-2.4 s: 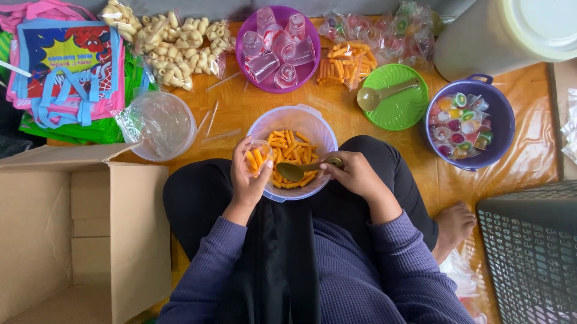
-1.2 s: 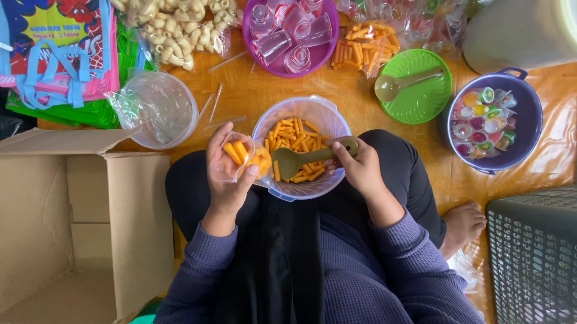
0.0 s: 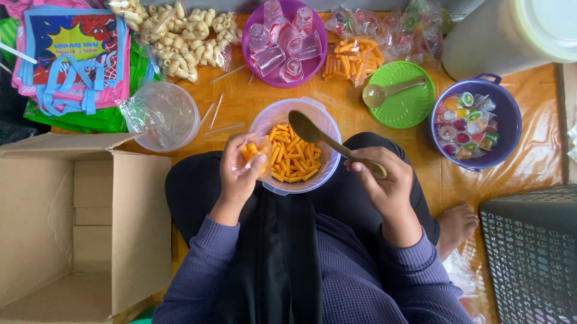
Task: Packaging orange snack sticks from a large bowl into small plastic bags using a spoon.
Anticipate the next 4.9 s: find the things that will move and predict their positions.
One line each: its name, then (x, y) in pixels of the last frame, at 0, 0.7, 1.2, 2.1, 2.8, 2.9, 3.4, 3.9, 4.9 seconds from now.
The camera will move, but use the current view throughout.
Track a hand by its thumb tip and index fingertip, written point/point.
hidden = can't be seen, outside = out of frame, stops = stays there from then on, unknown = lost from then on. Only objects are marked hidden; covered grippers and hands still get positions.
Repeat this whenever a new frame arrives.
olive green plastic spoon: (332, 142) (296, 156) (320, 150) (356, 166) (285, 149) (284, 149) (306, 152) (332, 169) (273, 147)
small clear bag with orange sticks: (255, 155) (229, 144) (245, 152) (259, 167) (220, 153) (221, 151) (219, 162) (260, 169) (231, 162)
left hand: (266, 157)/(253, 135) (238, 146)/(219, 123) (268, 166)/(232, 123) (279, 172)/(249, 143) (237, 151)/(206, 136) (240, 151)/(207, 134) (245, 159)/(197, 139) (287, 177)/(249, 143) (249, 162)/(226, 144)
right hand: (351, 161)/(349, 153) (308, 148)/(307, 147) (360, 132)/(351, 136) (392, 191)/(384, 182) (291, 145)/(291, 142) (288, 143)/(289, 142) (341, 134)/(333, 136) (374, 189)/(363, 178) (269, 145)/(274, 145)

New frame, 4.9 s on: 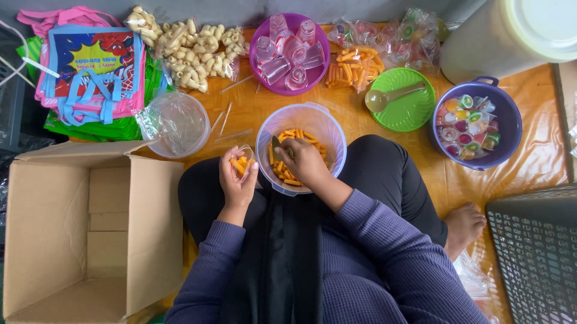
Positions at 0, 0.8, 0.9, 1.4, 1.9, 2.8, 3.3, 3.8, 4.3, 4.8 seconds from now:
olive green plastic spoon: (280, 149) (311, 150) (316, 147) (303, 170) (309, 150) (292, 147) (315, 149) (289, 164) (300, 147) (279, 149)
small clear bag with orange sticks: (242, 164) (252, 165) (252, 166) (254, 171) (249, 165) (248, 158) (250, 162) (251, 170) (248, 165) (247, 160)
left hand: (258, 164)/(237, 147) (270, 171)/(248, 149) (272, 172)/(249, 150) (272, 176)/(250, 153) (261, 167)/(248, 151) (265, 162)/(244, 142) (270, 170)/(245, 148) (270, 175)/(245, 154) (250, 164)/(245, 153) (250, 160)/(245, 150)
right hand: (277, 147)/(282, 148) (354, 127)/(336, 137) (362, 126)/(343, 136) (331, 174)/(325, 162) (310, 149)/(317, 145) (304, 128)/(300, 136) (353, 127)/(338, 136) (318, 175)/(312, 170) (311, 150)/(310, 148) (284, 148)/(283, 152)

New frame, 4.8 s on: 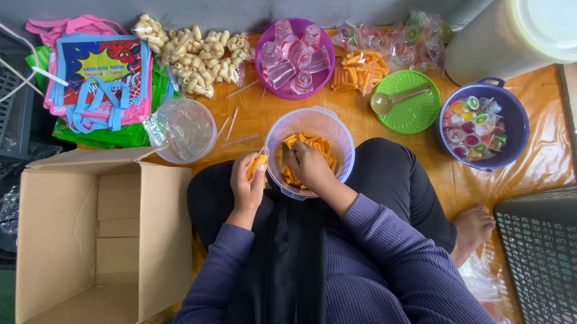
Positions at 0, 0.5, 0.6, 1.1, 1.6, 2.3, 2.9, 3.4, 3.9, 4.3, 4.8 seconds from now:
olive green plastic spoon: (288, 153) (293, 160) (300, 158) (326, 152) (310, 171) (308, 145) (294, 154) (314, 152) (320, 149) (323, 158) (321, 155)
small clear bag with orange sticks: (258, 165) (256, 165) (255, 165) (260, 167) (262, 172) (263, 167) (263, 165) (262, 167) (263, 170) (263, 172) (257, 178)
left hand: (261, 165)/(256, 155) (271, 173)/(251, 151) (270, 173)/(249, 151) (274, 174)/(255, 156) (280, 179)/(253, 160) (278, 171)/(261, 154) (278, 169)/(262, 153) (281, 174)/(257, 152) (278, 174)/(262, 158) (282, 178)/(261, 157) (262, 174)/(253, 163)
right hand: (293, 153)/(293, 157) (294, 145)/(295, 152) (310, 139)/(307, 146) (368, 126)/(347, 138) (336, 180)/(324, 179) (311, 142)/(311, 141) (300, 146)/(299, 152) (349, 127)/(332, 142) (359, 128)/(339, 141) (363, 151)/(344, 157) (325, 168)/(326, 164)

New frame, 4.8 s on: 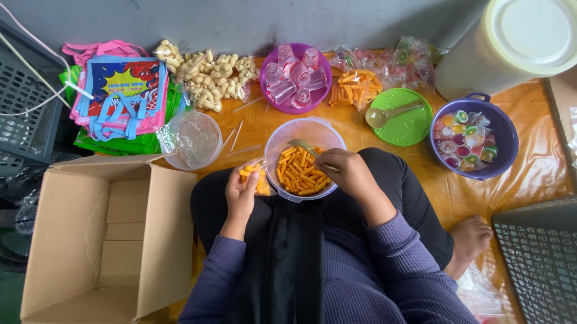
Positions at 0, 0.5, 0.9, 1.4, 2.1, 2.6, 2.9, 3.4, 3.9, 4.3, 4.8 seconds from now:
small clear bag with orange sticks: (256, 178) (283, 187) (298, 177) (292, 180) (286, 192) stops
left hand: (261, 175)/(252, 165) (298, 181)/(289, 162) (317, 200)/(301, 171) (311, 198)/(295, 160) (305, 190)/(301, 177) (304, 180)/(298, 171) (300, 180)/(295, 179) (298, 175)/(292, 167) (290, 175)/(288, 173) stops
right hand: (316, 166)/(317, 163) (291, 202)/(288, 174) (317, 162)/(314, 157) (317, 165)/(313, 160) (305, 183)/(301, 171) (307, 176)/(302, 170) (303, 182)/(299, 178) (304, 175)/(307, 171) (303, 178)/(304, 171) (300, 178)/(301, 174) (300, 177)/(302, 170)

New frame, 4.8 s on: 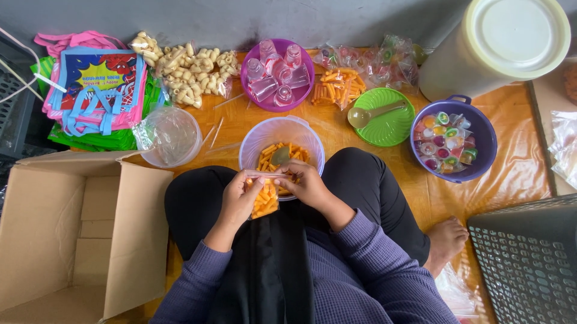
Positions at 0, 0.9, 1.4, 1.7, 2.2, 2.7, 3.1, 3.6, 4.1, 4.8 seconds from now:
small clear bag with orange sticks: (264, 196) (268, 199) (270, 200) (268, 200) (258, 199) (293, 141) (340, 57) stops
small clear empty zip bag: (153, 134) (153, 134) (153, 134) (153, 134) (153, 134) (153, 134) (153, 134) (153, 134) (155, 128) (187, 135)
left hand: (266, 178)/(263, 174) (265, 180)/(260, 181) (271, 181)/(267, 181) (268, 180)/(266, 181) (247, 173)/(246, 176) (224, 179)/(226, 164) (205, 175)/(203, 168) (191, 145)/(186, 142) (195, 124)/(195, 120) (198, 138)/(174, 129)
right hand: (273, 181)/(276, 173) (274, 183)/(275, 181) (272, 183)/(273, 181) (273, 181)/(275, 181) (280, 182)/(284, 182) (323, 134)/(319, 137) (349, 130)/(349, 122) (336, 132)/(338, 124) (336, 126)/(336, 123) (336, 132)/(341, 120)

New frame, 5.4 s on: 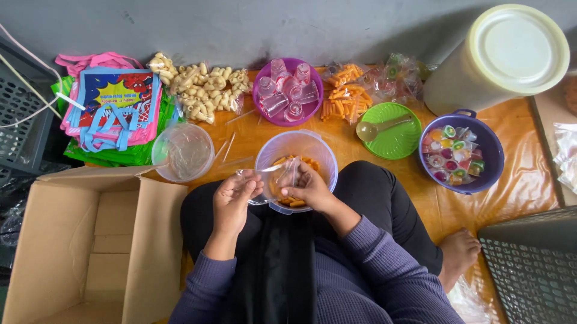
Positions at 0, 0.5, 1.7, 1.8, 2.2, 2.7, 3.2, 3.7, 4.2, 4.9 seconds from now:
olive green plastic spoon: (300, 176) (300, 176) (300, 176) (300, 176) (302, 175) (296, 155) (285, 174) (322, 173) (335, 168) (340, 165)
small clear empty zip bag: (272, 180) (270, 186) (267, 246) (262, 243) (234, 210) (236, 207) (235, 206) (239, 208) (243, 205) (279, 180)
left hand: (253, 182)/(250, 170) (257, 186)/(250, 189) (287, 266)/(293, 216) (287, 259)/(289, 213) (214, 194)/(235, 173) (222, 201)/(243, 179) (220, 199)/(244, 178) (223, 201)/(244, 178) (238, 196)/(242, 175) (293, 181)/(267, 156)
right hand: (281, 193)/(286, 168) (291, 183)/(295, 177) (287, 260)/(280, 255) (287, 252)/(275, 239) (309, 186)/(307, 172) (307, 156)/(305, 156) (289, 175)/(291, 172) (342, 157)/(342, 160) (361, 156)/(358, 160) (370, 156)/(366, 159)

